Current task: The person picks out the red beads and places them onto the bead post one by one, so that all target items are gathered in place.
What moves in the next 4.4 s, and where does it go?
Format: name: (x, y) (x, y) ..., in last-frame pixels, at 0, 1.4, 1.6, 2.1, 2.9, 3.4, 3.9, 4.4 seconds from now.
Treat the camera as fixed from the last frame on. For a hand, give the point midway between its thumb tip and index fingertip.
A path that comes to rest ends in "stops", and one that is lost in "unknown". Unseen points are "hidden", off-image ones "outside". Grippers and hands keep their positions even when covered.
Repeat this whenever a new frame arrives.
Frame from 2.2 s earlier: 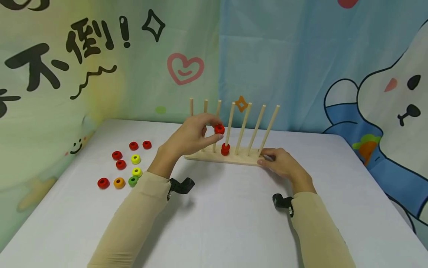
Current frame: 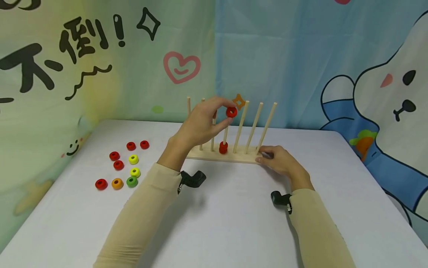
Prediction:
red bead: (231, 112) (231, 100) (231, 98) (229, 118) (224, 141) stops
left hand: (238, 115) (238, 101) (238, 101) (238, 103) (225, 101) (212, 105) (205, 113) (203, 119)

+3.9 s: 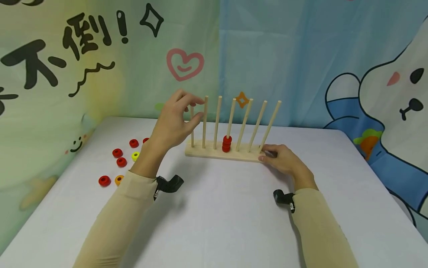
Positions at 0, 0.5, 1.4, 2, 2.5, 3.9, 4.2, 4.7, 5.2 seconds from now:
left hand: (209, 111) (206, 117) (195, 128) (190, 132) (186, 135) (165, 141) (160, 142) (149, 142) (141, 145)

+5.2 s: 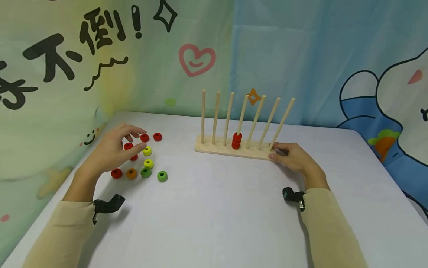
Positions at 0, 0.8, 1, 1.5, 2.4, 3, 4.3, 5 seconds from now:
red bead: (116, 173) (116, 173) (116, 173) (116, 173) (116, 173) (116, 173) (118, 174) (117, 164)
left hand: (153, 140) (142, 148) (141, 151) (137, 160) (135, 169) (136, 173) (132, 175) (130, 165)

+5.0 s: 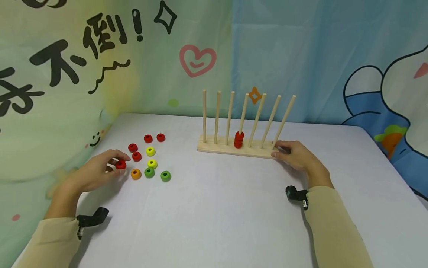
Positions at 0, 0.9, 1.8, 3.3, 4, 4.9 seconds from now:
red bead: (120, 165) (135, 156) (162, 149) (203, 135) (215, 130) (230, 122)
left hand: (134, 165) (147, 159) (173, 151) (213, 137) (224, 133) (238, 125)

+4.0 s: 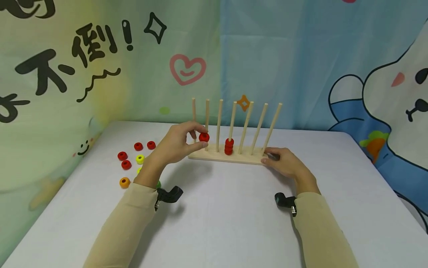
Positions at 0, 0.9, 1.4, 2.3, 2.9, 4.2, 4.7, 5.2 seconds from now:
red bead: (204, 137) (217, 128) (228, 121) (235, 101) (233, 123) (229, 137) stops
left hand: (213, 140) (226, 132) (236, 123) (243, 103) (243, 101) (236, 122) (231, 128) (224, 133)

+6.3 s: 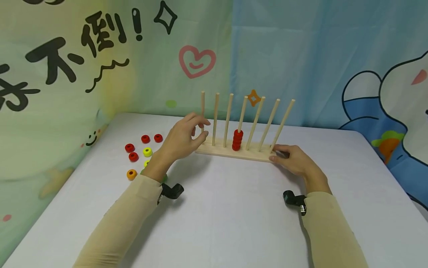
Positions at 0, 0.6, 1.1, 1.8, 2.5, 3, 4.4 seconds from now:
left hand: (213, 130) (203, 129) (194, 126) (187, 127) (180, 126) (178, 127) (167, 130)

